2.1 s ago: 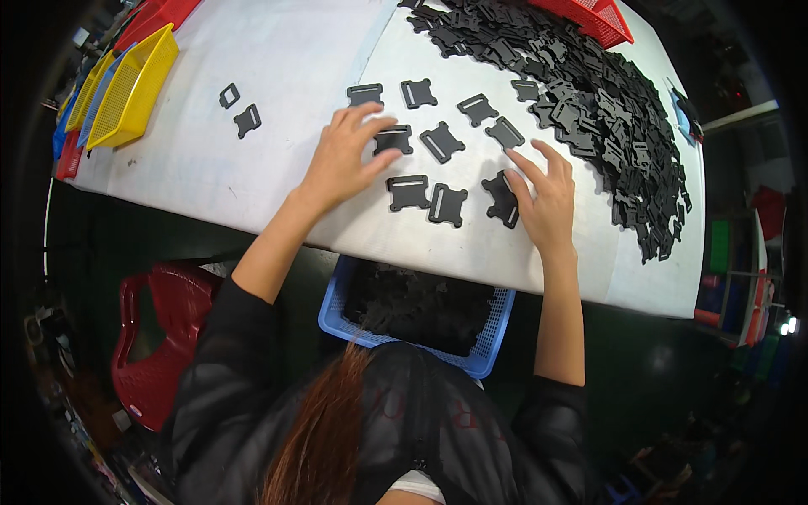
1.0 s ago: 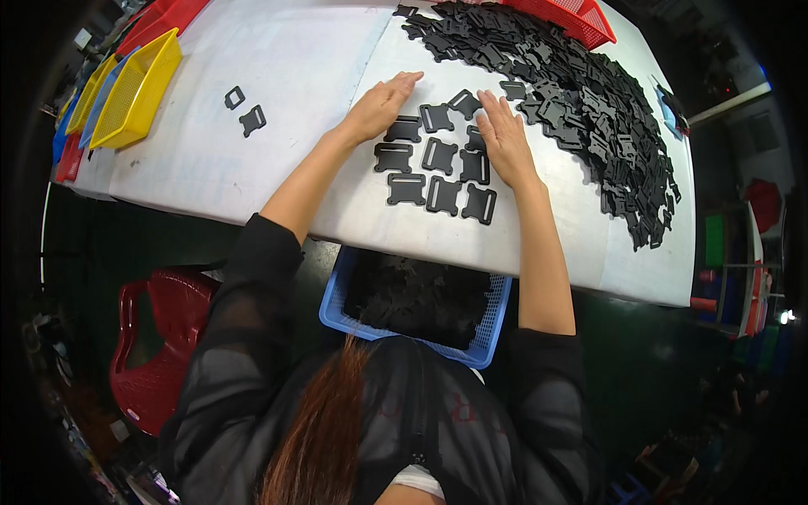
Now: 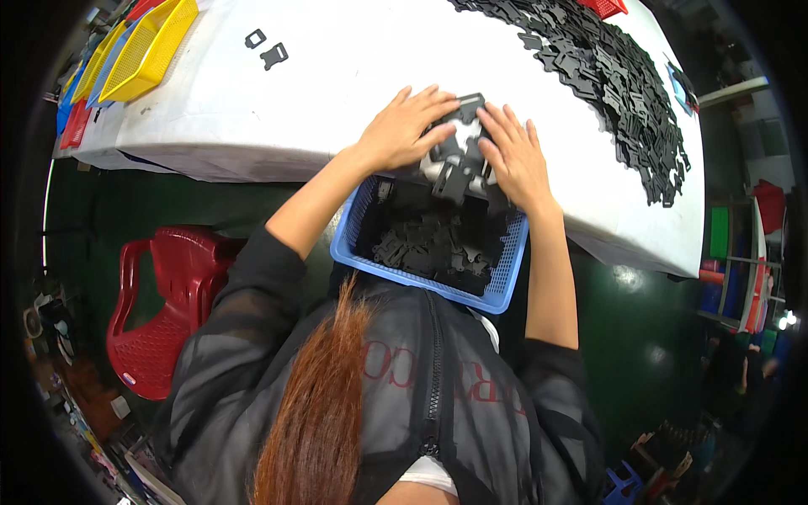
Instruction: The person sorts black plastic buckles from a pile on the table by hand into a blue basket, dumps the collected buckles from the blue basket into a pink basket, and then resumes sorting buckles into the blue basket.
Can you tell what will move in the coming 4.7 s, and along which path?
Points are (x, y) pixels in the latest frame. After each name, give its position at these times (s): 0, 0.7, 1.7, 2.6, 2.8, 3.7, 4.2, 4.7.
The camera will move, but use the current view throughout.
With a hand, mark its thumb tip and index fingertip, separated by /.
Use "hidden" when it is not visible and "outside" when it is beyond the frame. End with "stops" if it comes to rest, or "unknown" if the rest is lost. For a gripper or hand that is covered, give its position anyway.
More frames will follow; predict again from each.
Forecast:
blue plastic basket: (431, 242) (419, 245) (212, 210) outside outside outside outside hidden
left hand: (443, 129)/(451, 103) (348, 232)/(358, 201) (103, 284)/(140, 224) outside outside outside outside unknown
right hand: (477, 144)/(477, 113) (494, 261)/(497, 255) (325, 139)/(329, 102) outside outside outside outside unknown

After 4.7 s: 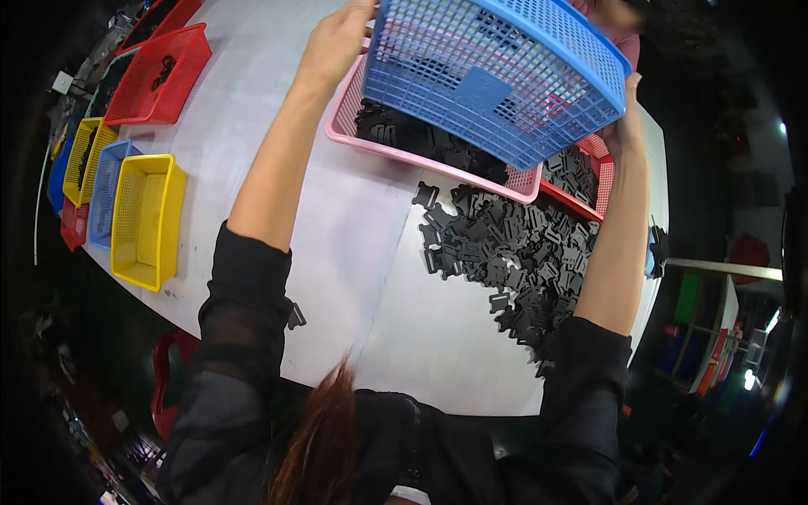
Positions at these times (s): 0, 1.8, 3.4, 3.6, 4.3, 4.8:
blue plastic basket: (492, 76) (456, 448) (425, 405) (425, 395) (402, 406) (402, 406)
left hand: (348, 5)/(355, 7) (403, 445)/(410, 410) outside outside outside (384, 367)/(401, 347)
right hand: (651, 79)/(596, 75) (504, 454)/(523, 441) (442, 416)/(460, 403) (438, 416)/(455, 404) (483, 394)/(485, 392) (406, 335)/(413, 315)

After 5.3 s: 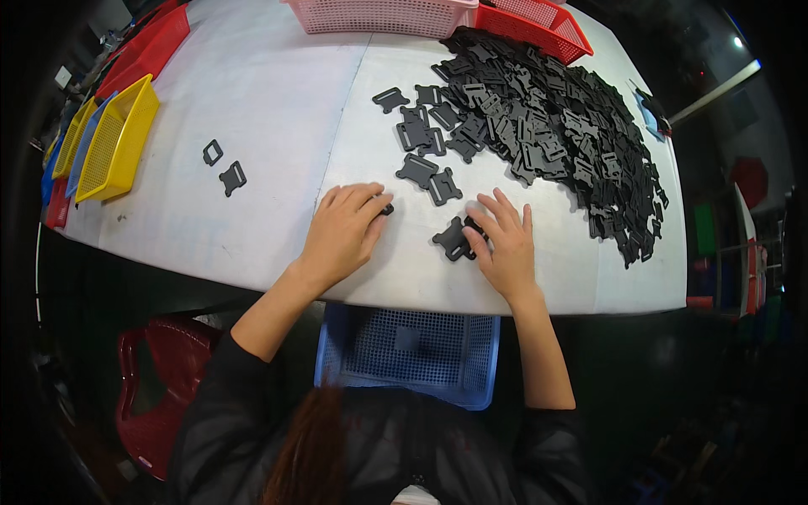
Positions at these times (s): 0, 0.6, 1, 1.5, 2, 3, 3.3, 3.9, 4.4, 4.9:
black plastic buckle: (383, 207) (369, 208) (386, 227) (381, 235) (381, 235) (381, 235) (385, 240) (387, 236) (389, 233) hidden
black plastic buckle: (417, 170) (417, 170) (417, 170) (395, 187) (383, 193) stops
black plastic buckle: (442, 187) (442, 187) (442, 187) (439, 188) (449, 215) (449, 215) (449, 215) (466, 229) hidden hidden
black plastic buckle: (454, 239) (471, 236) (470, 227) (468, 229) (467, 231) (467, 231) (467, 231) hidden hidden hidden
black plastic buckle: (476, 227) (487, 213) (523, 214) (523, 214) (523, 214) (523, 214) (523, 214) (523, 214) (474, 230) hidden
left hand: (376, 221)/(389, 194) (339, 202)/(344, 183) (373, 233)/(384, 204) (408, 158)/(404, 142) (397, 122)/(412, 91) (364, 92)/(369, 81) (341, 88)/(348, 66) (275, 370)/(282, 377) (325, 347)/(322, 345) (235, 311)/(251, 316)
right hand: (466, 230)/(470, 209) (479, 233)/(492, 202) (475, 242)/(475, 225) (438, 208)/(448, 183) (431, 152)/(445, 138) (408, 139)/(427, 122) (384, 259)/(404, 234) (463, 217)/(481, 182) (404, 243)/(422, 198) (405, 324)/(405, 291)

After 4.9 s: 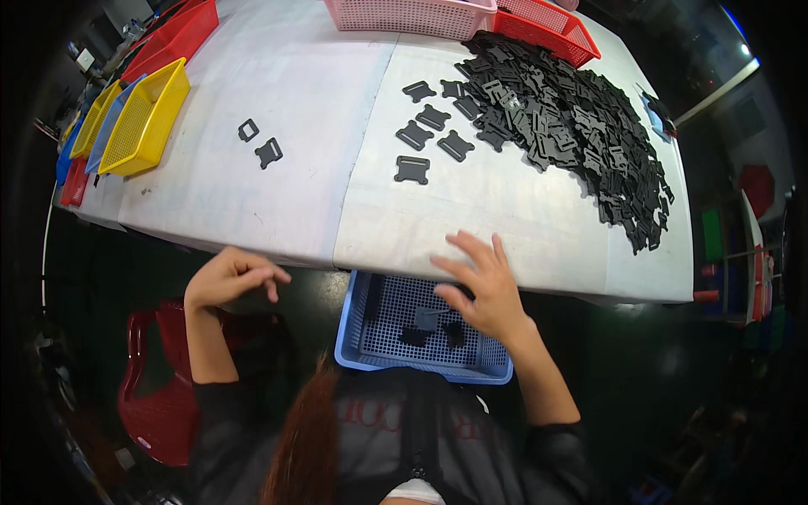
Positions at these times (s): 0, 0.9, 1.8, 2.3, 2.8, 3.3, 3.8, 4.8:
black plastic buckle: (414, 135) (419, 184) hidden hidden hidden hidden hidden hidden
black plastic buckle: (433, 117) (423, 146) hidden hidden hidden hidden hidden hidden
black plastic buckle: (419, 91) (414, 119) hidden hidden hidden hidden hidden hidden
black plastic buckle: hidden hidden hidden (428, 186) (430, 190) (433, 214) stops
left hand: (269, 272)/(282, 280) (371, 95)/(381, 81) (508, 148)/(518, 129) (414, 198)/(422, 172) (429, 207)/(433, 177) (442, 192)/(444, 183) (432, 180)/(448, 173) (474, 150)/(476, 138)
right hand: (435, 293)/(437, 261) (397, 154)/(407, 120) (524, 142)/(541, 122) (498, 220)/(502, 203) (506, 189)/(511, 184) (507, 188)/(512, 189) (517, 185)/(524, 167) (526, 205)/(538, 192)

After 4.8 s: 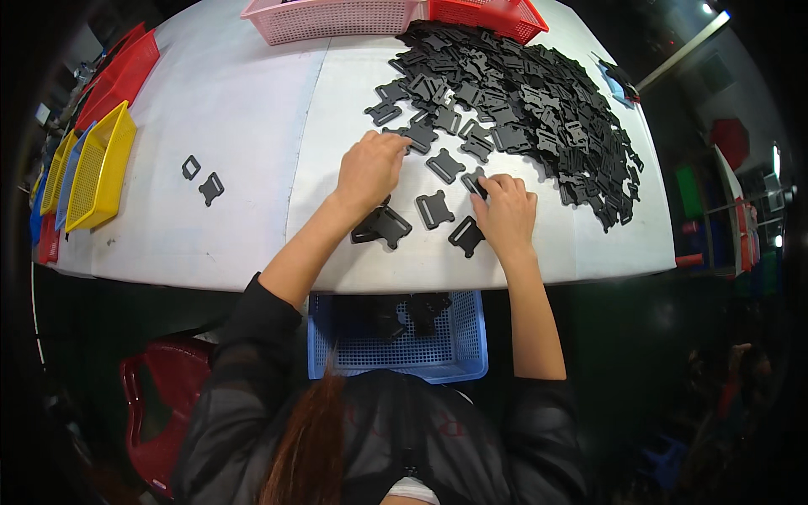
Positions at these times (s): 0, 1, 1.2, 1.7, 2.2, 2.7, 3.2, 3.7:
black plastic buckle: (417, 135) (363, 157) (363, 157) (363, 157) (365, 157) hidden hidden hidden
black plastic buckle: (383, 112) (376, 112) (360, 121) (365, 118) (365, 118) (380, 142) hidden hidden
left hand: (406, 152)/(407, 139) (308, 114)/(315, 108) (309, 117)/(316, 107) (317, 118)/(326, 109) (350, 142)/(360, 131) (390, 169)/(387, 139) (383, 171)/(393, 156) (417, 117)/(422, 104)
right hand: (472, 199)/(482, 184) (386, 127)/(381, 112) (369, 138)/(355, 116) (375, 114)/(377, 91) (441, 243)/(456, 209) (414, 210)/(437, 173) (451, 244)/(466, 210) (424, 126)/(453, 97)

